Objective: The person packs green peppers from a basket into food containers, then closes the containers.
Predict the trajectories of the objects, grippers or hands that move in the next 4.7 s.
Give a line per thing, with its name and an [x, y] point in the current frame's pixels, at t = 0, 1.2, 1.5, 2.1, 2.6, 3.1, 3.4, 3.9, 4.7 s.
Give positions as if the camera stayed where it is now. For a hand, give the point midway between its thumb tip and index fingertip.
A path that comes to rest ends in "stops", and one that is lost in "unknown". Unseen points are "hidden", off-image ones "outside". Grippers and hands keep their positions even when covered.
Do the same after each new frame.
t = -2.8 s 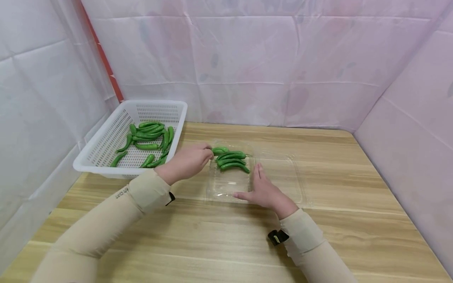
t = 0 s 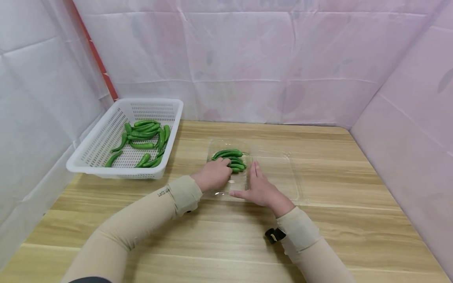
long dark green pepper: [154, 160] [154, 160] [154, 160] [154, 160] [154, 160] [154, 160] [154, 155] [150, 151] [147, 142]
left hand: [234, 176] [179, 143] [162, 146] [160, 158] [160, 160] [156, 168] [154, 166] [149, 160] [150, 146]

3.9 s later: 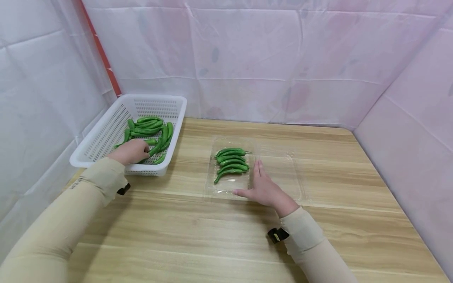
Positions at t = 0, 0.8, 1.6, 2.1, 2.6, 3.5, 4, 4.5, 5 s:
long dark green pepper: [156, 148] [154, 139] [173, 136] [196, 147] [225, 164] [233, 171] [234, 174] stops
left hand: [152, 157] [154, 144] [170, 142] [194, 154] [218, 167] [232, 180] [229, 185] stops

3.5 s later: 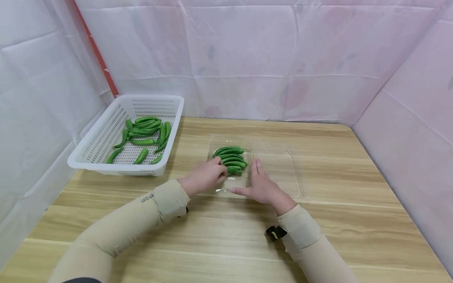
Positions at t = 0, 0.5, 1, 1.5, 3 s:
left hand: [230, 179] [228, 184] [226, 185] [227, 185] [137, 100]

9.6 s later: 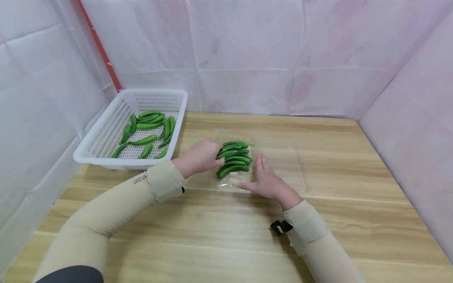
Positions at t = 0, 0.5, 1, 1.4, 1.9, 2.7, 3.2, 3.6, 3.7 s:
pair of green peppers: [231, 153] [239, 161] [239, 164] [240, 167] [240, 170] [240, 170] [235, 170] stops
left hand: [226, 160] [235, 169] [236, 171] [237, 175] [240, 174] [241, 171] [226, 162] [196, 136] [191, 130]

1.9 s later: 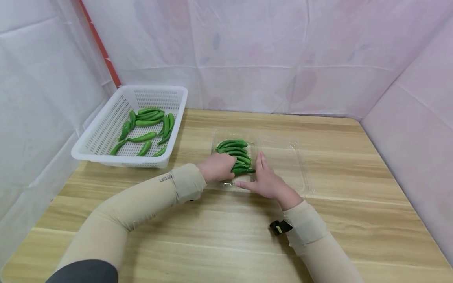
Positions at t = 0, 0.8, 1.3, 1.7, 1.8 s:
left hand: [240, 173] [241, 170] [226, 161] [195, 135] [190, 128]

